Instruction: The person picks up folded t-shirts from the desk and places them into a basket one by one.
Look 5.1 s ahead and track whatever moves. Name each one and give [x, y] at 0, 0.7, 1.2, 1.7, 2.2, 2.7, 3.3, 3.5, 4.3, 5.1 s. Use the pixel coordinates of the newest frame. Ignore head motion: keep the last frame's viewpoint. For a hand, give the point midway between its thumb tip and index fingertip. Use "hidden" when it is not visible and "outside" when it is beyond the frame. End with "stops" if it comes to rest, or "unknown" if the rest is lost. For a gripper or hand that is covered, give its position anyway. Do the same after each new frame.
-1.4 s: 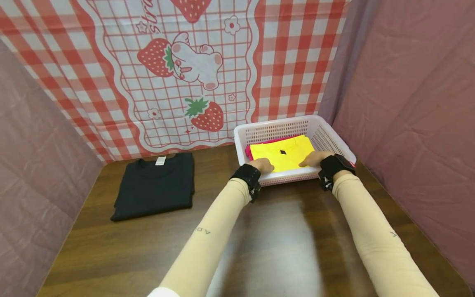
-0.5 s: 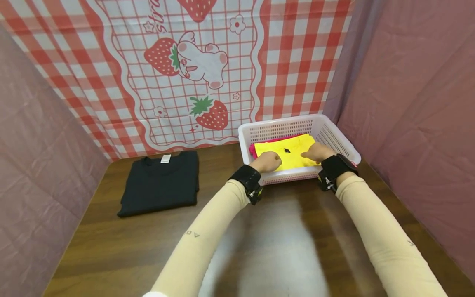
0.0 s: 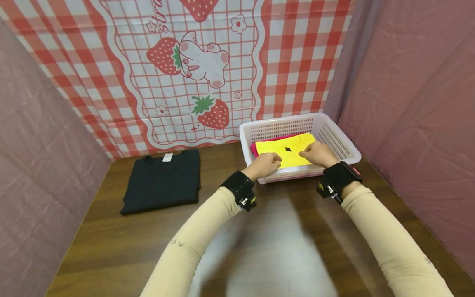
left hand: [285, 161] [275, 161] [251, 167] [225, 170] [183, 179] [138, 190] [127, 202] unknown
right hand: [305, 156] [293, 152] [263, 161] [234, 169] [207, 176] [198, 181] [196, 189] [197, 188] [200, 191] [202, 195]

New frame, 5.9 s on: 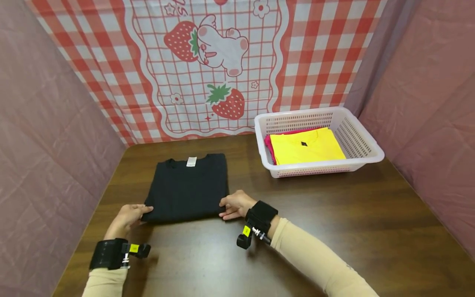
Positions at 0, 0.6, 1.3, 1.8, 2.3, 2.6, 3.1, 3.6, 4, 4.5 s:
folded black t-shirt: [188, 189] [189, 189] [196, 194] [217, 209] [237, 225] [238, 226] [242, 228] [252, 234] [252, 233] [257, 233]
left hand: [155, 206] [156, 193] [168, 184] [189, 196] [205, 216] [204, 222] [209, 220] [217, 226] [217, 221] [217, 216]
right hand: [226, 204] [226, 185] [233, 185] [261, 202] [281, 217] [279, 219] [280, 216] [290, 222] [290, 220] [296, 213]

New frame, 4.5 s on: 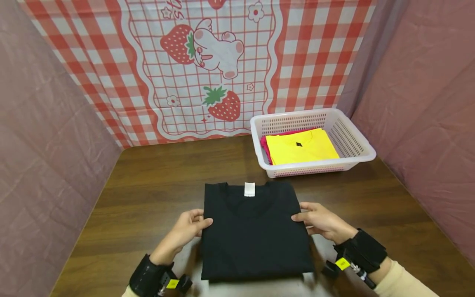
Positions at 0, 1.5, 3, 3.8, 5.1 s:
folded black t-shirt: [255, 231] [302, 169] [306, 131] [302, 140] [298, 144]
left hand: [215, 216] [259, 152] [279, 121] [279, 134] [286, 151]

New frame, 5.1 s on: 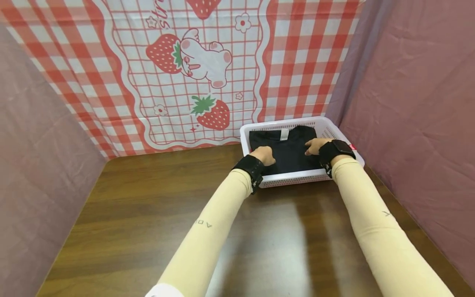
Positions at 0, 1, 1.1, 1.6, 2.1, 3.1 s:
left hand: [276, 159] [286, 167] [287, 168] [287, 166] [282, 160] [216, 199]
right hand: [307, 149] [307, 162] [304, 166] [302, 168] [302, 159] [269, 190]

